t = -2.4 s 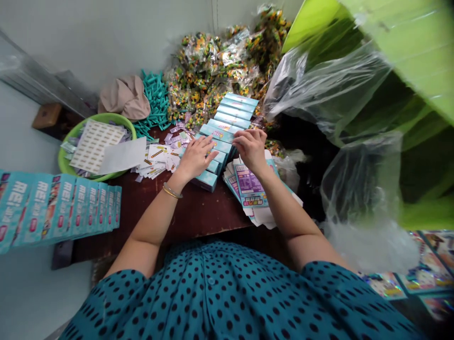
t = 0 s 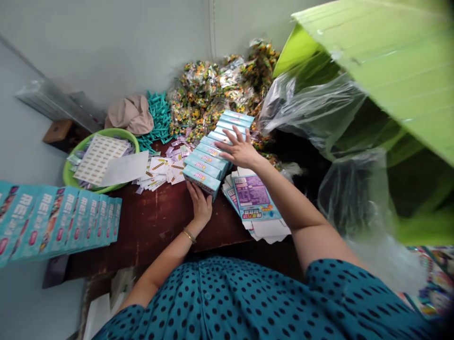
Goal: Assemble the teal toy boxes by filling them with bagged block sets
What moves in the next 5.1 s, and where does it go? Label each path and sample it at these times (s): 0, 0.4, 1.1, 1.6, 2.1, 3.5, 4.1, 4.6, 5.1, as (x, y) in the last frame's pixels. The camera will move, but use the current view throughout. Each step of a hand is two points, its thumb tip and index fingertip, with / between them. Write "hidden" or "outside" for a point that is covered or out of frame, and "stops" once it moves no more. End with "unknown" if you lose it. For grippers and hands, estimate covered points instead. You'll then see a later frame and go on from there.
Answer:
row of teal toy boxes: (218, 151) (221, 147) (221, 148) (219, 149) (205, 166) (183, 184) (206, 165) stops
white sticker sheet: (126, 168) (126, 168) (126, 168) (126, 168) (126, 168) (126, 168) (126, 168) (135, 183) (151, 225)
left hand: (211, 193)/(194, 180) (210, 192)/(193, 179) (209, 193)/(192, 180) (209, 193)/(192, 181) (169, 181)/(182, 179) unknown
right hand: (217, 159)/(212, 148) (235, 138)/(229, 132) (243, 123)/(236, 121) (242, 109)/(243, 114) (238, 115)/(243, 130) (215, 152)/(217, 142) (250, 134)/(255, 126) (201, 198)/(199, 171) (159, 221)/(165, 218)

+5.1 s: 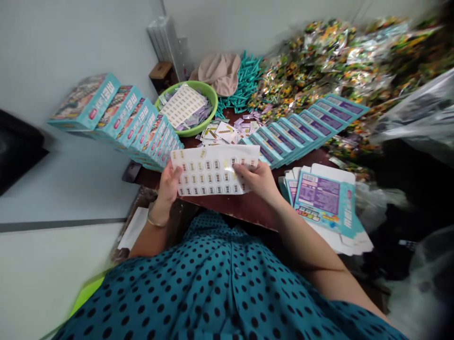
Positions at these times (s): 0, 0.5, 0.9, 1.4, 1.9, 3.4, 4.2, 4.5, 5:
white sticker sheet: (215, 170) (226, 192) (227, 204) (226, 200) (228, 197) (232, 193) (229, 200) (229, 203) (231, 203)
left hand: (179, 164)/(180, 154) (217, 182)/(216, 174) (212, 176)/(210, 179) (213, 177)/(211, 184) (214, 177)/(210, 187) (219, 174)/(223, 173) (221, 180)/(220, 179) (220, 180)/(222, 180) (222, 180)/(224, 181)
right hand: (235, 165)/(233, 167) (242, 186)/(239, 178) (236, 192)/(237, 192) (244, 188)/(240, 183) (233, 212)/(229, 211) (230, 172)/(231, 166) (223, 180)/(224, 165) (223, 181)/(227, 163) (224, 182)/(228, 168)

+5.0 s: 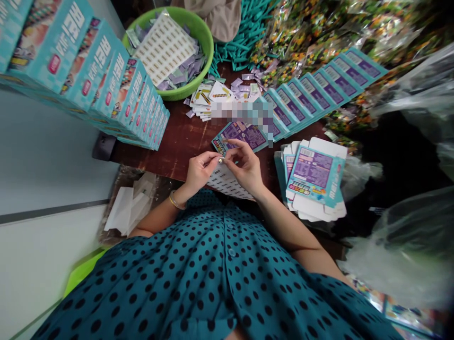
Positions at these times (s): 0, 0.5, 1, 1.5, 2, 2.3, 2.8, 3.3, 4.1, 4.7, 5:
left hand: (220, 158)/(222, 159) (222, 157)/(219, 163) (222, 156)/(218, 162) (221, 158)/(220, 164) (223, 154)/(218, 161) (218, 152)/(215, 158) (218, 155)/(216, 160) (210, 148)/(207, 154) (205, 163)/(199, 146) (210, 167)/(210, 165) (208, 164)/(207, 168)
right hand: (223, 159)/(228, 142) (223, 160)/(228, 144) (223, 158)/(225, 145) (223, 160)/(228, 146) (224, 158)/(224, 147) (232, 159)/(233, 144) (282, 108)/(295, 85) (289, 102)/(294, 96) (263, 178)/(259, 172) (266, 176)/(264, 177) (272, 174)/(268, 178)

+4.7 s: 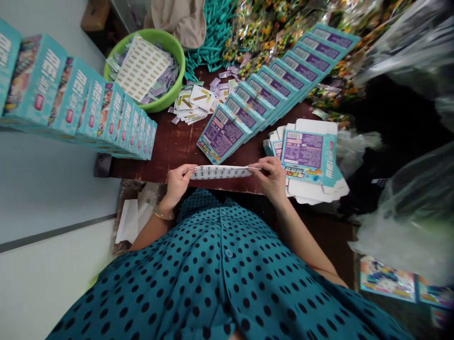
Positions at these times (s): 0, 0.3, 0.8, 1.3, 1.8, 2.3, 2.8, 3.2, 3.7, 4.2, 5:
white sticker sheet: (221, 172) (224, 178) (225, 188) (216, 190) (217, 188) (206, 188) (198, 184) (196, 191) (200, 186) (207, 185) (219, 184)
purple smartphone: (103, 165) (103, 165) (103, 165) (103, 165) (103, 165) (103, 165) (103, 165) (103, 165) (102, 164) (104, 197) (140, 175)
left hand: (196, 167)/(197, 165) (194, 165)/(195, 168) (226, 170)/(223, 175) (221, 171)/(219, 176) (222, 168)/(221, 173) (209, 171)/(208, 175) (200, 167)/(201, 171) (184, 170)/(186, 168) (112, 159)/(109, 159) (88, 208)/(119, 192) (133, 183)/(150, 174)
right hand: (250, 167)/(250, 167) (255, 164)/(254, 168) (264, 160)/(260, 166) (249, 178)/(246, 180) (250, 159)/(248, 143) (272, 81)/(284, 55) (288, 69)/(301, 50) (210, 184)/(203, 180) (216, 186)/(211, 182) unknown

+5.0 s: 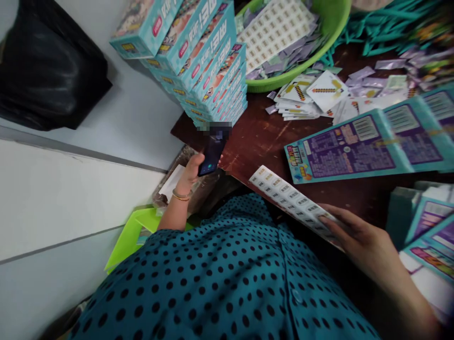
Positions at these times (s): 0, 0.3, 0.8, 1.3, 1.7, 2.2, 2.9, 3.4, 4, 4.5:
white sticker sheet: (296, 203) (294, 201) (312, 203) (319, 223) (339, 221) (317, 216) (312, 215) (310, 215) (288, 197) (290, 196)
purple smartphone: (214, 149) (240, 151) (237, 147) stops
small oval sticker: hidden hidden hidden hidden hidden hidden (355, 216) (360, 201) outside outside
left hand: (207, 155)/(220, 153) (236, 163)/(233, 148) (293, 185)/(285, 184) (325, 206)/(314, 205) (336, 212)/(322, 209) (328, 211)/(318, 211) (336, 208)/(316, 209) (335, 204)/(307, 203) (297, 176)/(274, 179) (300, 177)/(279, 181)
right hand: (319, 219)/(314, 208) (321, 216)/(312, 206) (351, 214)/(343, 214) (370, 225)/(357, 220) (369, 227)/(380, 203) (360, 219)/(373, 201) (360, 215)/(379, 200) (353, 223)/(355, 210) unknown

